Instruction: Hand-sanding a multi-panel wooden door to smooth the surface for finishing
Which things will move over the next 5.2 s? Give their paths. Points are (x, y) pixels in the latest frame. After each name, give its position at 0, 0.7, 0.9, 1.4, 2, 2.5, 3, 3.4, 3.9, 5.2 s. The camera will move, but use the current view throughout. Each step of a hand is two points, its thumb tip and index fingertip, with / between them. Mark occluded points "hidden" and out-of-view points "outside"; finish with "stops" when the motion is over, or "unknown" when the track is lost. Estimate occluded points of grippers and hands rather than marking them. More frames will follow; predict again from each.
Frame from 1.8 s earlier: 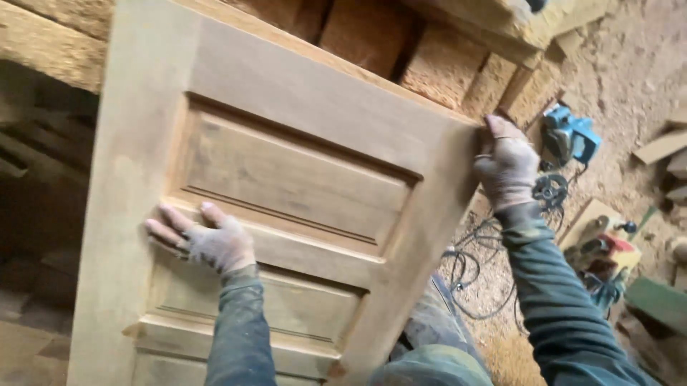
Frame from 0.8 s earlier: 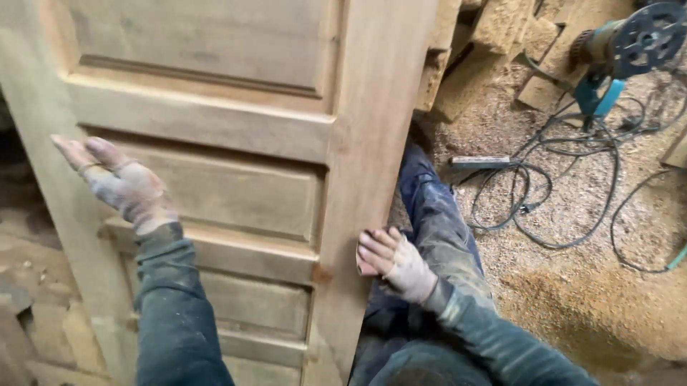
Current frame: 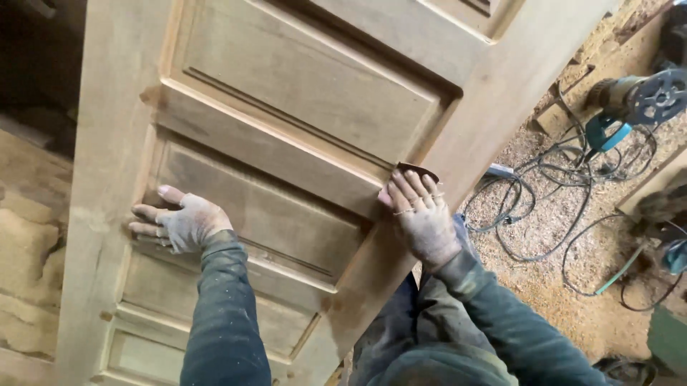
folded dark reddish sandpaper: (414, 176) (428, 156) (431, 135) (282, 119) (284, 125) (358, 166) (358, 162) (214, 91) (412, 140) outside
right hand: (394, 204)/(390, 179) (400, 176)/(404, 151) (399, 158)/(404, 143) (263, 162)/(250, 131) (284, 175)/(253, 139) (328, 196)/(324, 172) (339, 200)/(321, 168) (213, 140)/(183, 103) (394, 175)/(393, 154) (272, 28)/(255, 23)

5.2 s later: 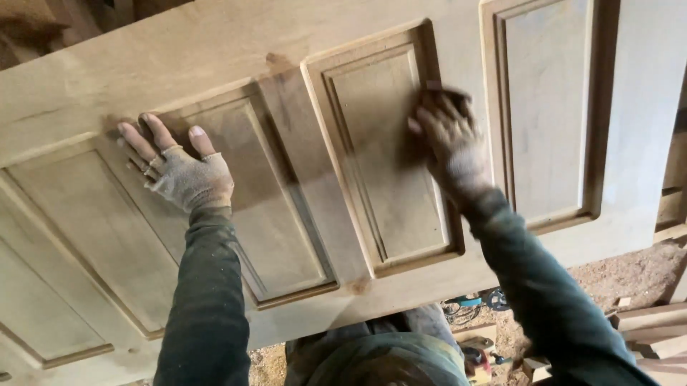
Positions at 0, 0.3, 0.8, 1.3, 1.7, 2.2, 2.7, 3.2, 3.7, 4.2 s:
folded dark reddish sandpaper: (447, 101) (463, 196) (431, 39) (318, 53) (319, 49) (336, 89) (305, 141) (303, 118) (306, 117) (296, 112)
left hand: (191, 128)/(144, 115) (234, 133)/(192, 119) (336, 137)/(305, 116) (332, 135)/(298, 113) (328, 133)/(292, 113) (293, 152)/(256, 137) (87, 165)/(49, 182) (72, 157)/(26, 169) (75, 156)/(33, 166) (75, 156)/(33, 166)
right hand: (422, 129)/(417, 115) (448, 212)/(434, 197) (418, 85)/(408, 62) (319, 86)/(320, 76) (330, 80)/(325, 73) (342, 114)/(324, 97) (297, 161)/(281, 141) (297, 156)/(273, 118) (292, 154)/(276, 119) (278, 144)/(267, 118)

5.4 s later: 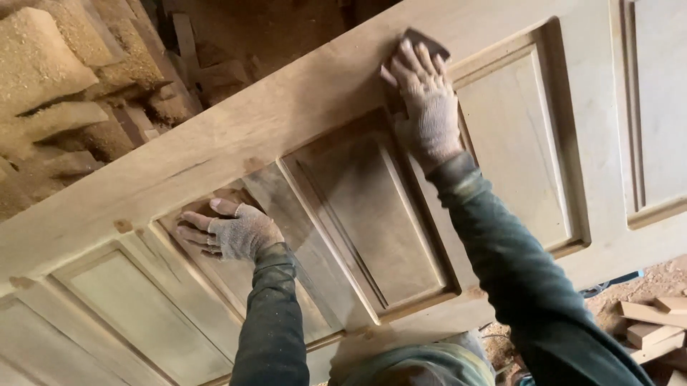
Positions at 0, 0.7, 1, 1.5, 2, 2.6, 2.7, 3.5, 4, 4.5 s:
folded dark reddish sandpaper: (424, 46) (412, 109) (416, 124) (429, 122) (431, 76) (419, 92) (429, 115) (419, 115) (413, 99) (422, 43)
right hand: (406, 119)/(389, 72) (395, 155)/(384, 120) (397, 164)/(387, 133) (411, 161)/(404, 128) (411, 129)/(403, 93) (402, 132)/(389, 99) (414, 162)/(401, 127) (404, 161)/(390, 128) (399, 148)/(385, 112) (395, 93)/(390, 72)

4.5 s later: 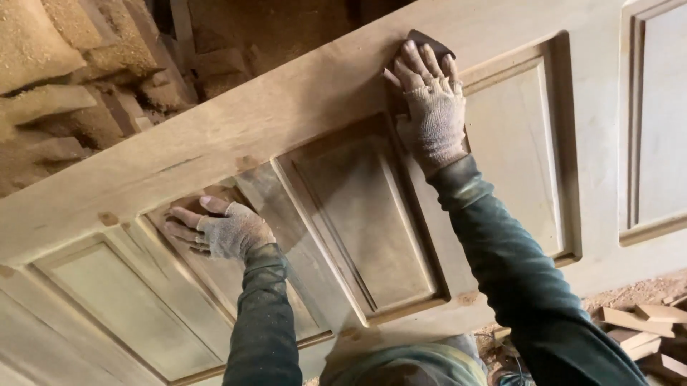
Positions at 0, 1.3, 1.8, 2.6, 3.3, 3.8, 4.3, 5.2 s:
folded dark reddish sandpaper: (428, 47) (455, 224) (411, 157) (425, 127) (411, 104) (428, 113) (423, 121) (458, 238)
left hand: (203, 201)/(174, 213) (474, 240)/(445, 204) (431, 152)/(421, 139) (449, 142)/(443, 121) (433, 122)/(424, 96) (448, 132)/(447, 102) (443, 141)/(437, 115) (468, 257)/(473, 239)
right hand: (398, 98)/(393, 75) (467, 230)/(468, 236) (573, 83)/(571, 54) (542, 94)/(553, 67) (545, 94)/(553, 68) (548, 91)/(555, 65) (550, 87)/(556, 66) (557, 101)/(556, 74)

